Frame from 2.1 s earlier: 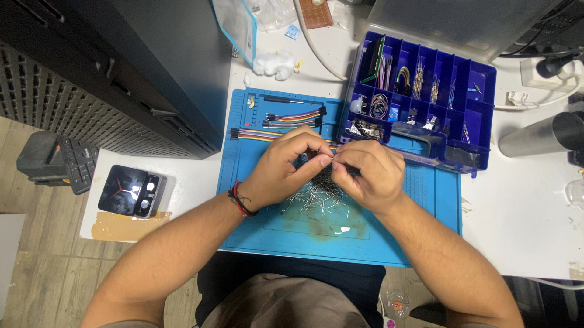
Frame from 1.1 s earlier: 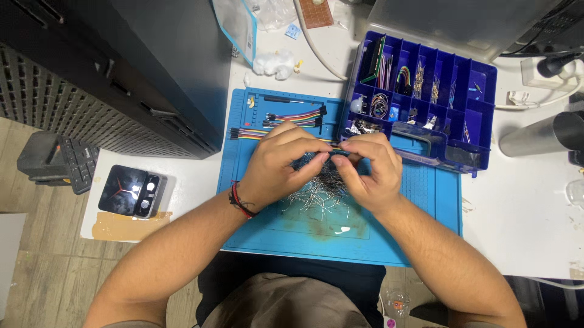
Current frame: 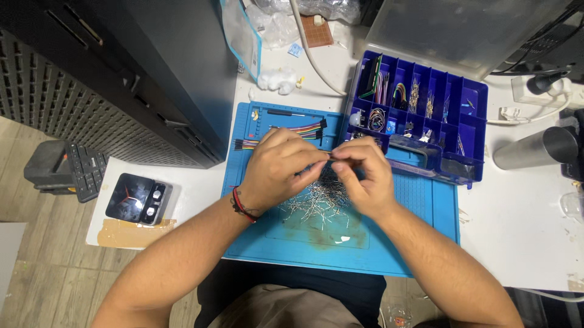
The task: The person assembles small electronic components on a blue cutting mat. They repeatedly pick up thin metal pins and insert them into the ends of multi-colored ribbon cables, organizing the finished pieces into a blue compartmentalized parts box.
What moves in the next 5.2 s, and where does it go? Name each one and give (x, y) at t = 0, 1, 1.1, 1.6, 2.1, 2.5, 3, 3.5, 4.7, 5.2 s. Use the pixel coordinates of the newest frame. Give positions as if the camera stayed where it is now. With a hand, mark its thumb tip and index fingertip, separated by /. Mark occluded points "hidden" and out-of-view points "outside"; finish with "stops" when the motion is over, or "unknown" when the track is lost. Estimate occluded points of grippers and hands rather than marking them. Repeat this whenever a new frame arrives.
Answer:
small resistor with thin wire leads: (330, 159) (330, 165) (330, 165) (333, 163) (332, 162) (329, 164) (449, 92) hidden hidden hidden
small resistor with thin wire leads: hidden hidden hidden hidden hidden hidden hidden hidden (316, 159) (333, 165)
left hand: (323, 160)/(326, 157) (327, 164)/(327, 161) (327, 164)/(326, 160) (326, 163)/(328, 160) (325, 163)/(327, 161) (326, 164)/(329, 160) (327, 161)/(329, 154) (305, 139)/(313, 131) (316, 149)/(319, 138) (329, 172)/(333, 155)
right hand: (338, 159)/(337, 155) (338, 160)/(334, 163) (336, 161)/(334, 164) (343, 161)/(340, 163) (338, 161)/(337, 155) (330, 162)/(333, 162) (452, 95)/(456, 90) (428, 106)/(433, 94) (326, 169)/(325, 166) (339, 158)/(340, 151)

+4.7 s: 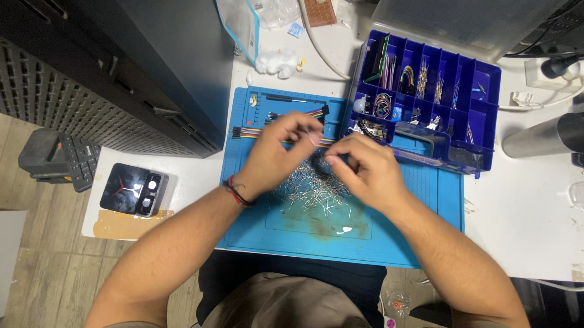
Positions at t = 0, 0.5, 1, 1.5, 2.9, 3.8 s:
small resistor with thin wire leads: (318, 148) (337, 154) (335, 141) (338, 151) (335, 157) (335, 159)
left hand: (319, 137)/(321, 126) (332, 162)/(336, 144) (325, 142)/(331, 136) (332, 156)/(338, 141) (330, 156)/(333, 153) (330, 155)/(334, 153)
right hand: (329, 158)/(328, 155) (343, 147)/(344, 140) (347, 141)/(353, 127) (345, 146)/(345, 149) (341, 151)/(339, 154) (336, 156)/(336, 157)

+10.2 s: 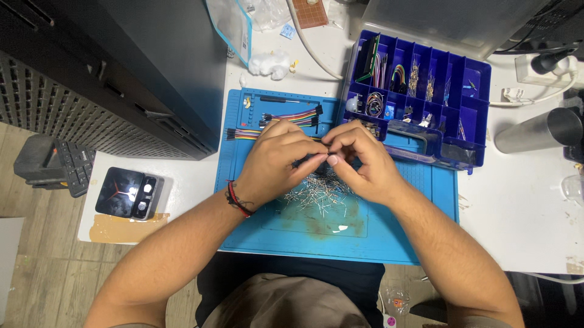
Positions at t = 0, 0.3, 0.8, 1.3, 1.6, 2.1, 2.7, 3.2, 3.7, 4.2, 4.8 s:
small resistor with thin wire leads: (328, 155) (329, 156) (331, 156) (333, 154) (329, 157) (334, 154) (452, 72) hidden hidden hidden hidden
small resistor with thin wire leads: hidden hidden hidden hidden hidden hidden hidden hidden hidden (308, 164) (328, 149)
left hand: (322, 155)/(327, 150) (323, 156)/(328, 151) (324, 158)/(331, 154) (324, 159)/(328, 154) (324, 159)/(326, 155) (326, 161)/(328, 153) (327, 154)/(326, 151) (291, 121)/(297, 110) (255, 104)/(272, 103) (275, 109)/(286, 110) (321, 152)/(325, 144)
right hand: (330, 155)/(332, 153) (330, 156)/(333, 157) (335, 154)/(336, 155) (341, 151)/(339, 152) (331, 155)/(329, 153) (339, 150)/(339, 154) (452, 72)/(458, 73) (395, 122)/(396, 115) (301, 186)/(298, 167) (309, 164)/(308, 159) (335, 144)/(341, 136)

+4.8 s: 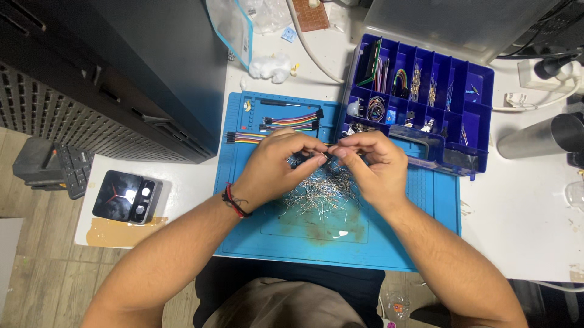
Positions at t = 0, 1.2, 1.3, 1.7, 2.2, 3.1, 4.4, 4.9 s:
small resistor with thin wire leads: (328, 155) (327, 156) (327, 157) (322, 167) (324, 164) (328, 161) (330, 165) (330, 170)
left hand: (321, 158)/(325, 149) (323, 159)/(325, 154) (321, 158)/(324, 155) (320, 167)/(315, 170) (318, 165)/(313, 168) (322, 159)/(326, 157) (326, 165)/(331, 162) (328, 171)/(333, 170)
right hand: (336, 149)/(342, 141) (331, 154)/(333, 151) (332, 153)/(334, 151) (329, 159)/(329, 162) (330, 163)/(328, 157) (331, 160)/(332, 158) (332, 163)/(335, 160) (331, 168)/(332, 168)

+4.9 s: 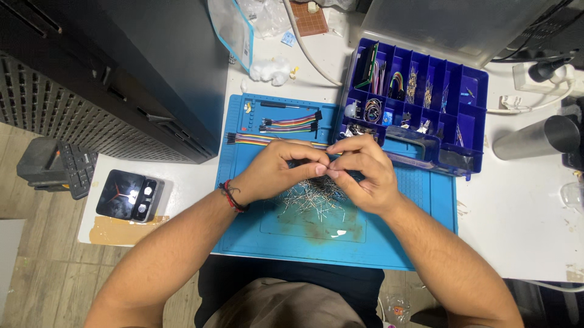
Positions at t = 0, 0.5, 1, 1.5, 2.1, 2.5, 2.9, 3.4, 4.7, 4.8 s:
small resistor with thin wire leads: (328, 169) (329, 165) (327, 163) (327, 157) stops
left hand: (326, 170)/(332, 169) (325, 165)/(328, 161) (323, 162)/(327, 160) (323, 159)/(329, 148) (322, 157)/(325, 151) (322, 158)/(326, 153) (320, 160)/(324, 154) stops
right hand: (329, 167)/(331, 167) (331, 166)/(335, 166) (328, 161)/(329, 161) (326, 154)/(328, 154) (328, 158)/(333, 150) (329, 155)/(330, 151) (336, 148)/(334, 153) (333, 151)/(332, 152) (328, 154)/(330, 156) (329, 155)/(329, 157)

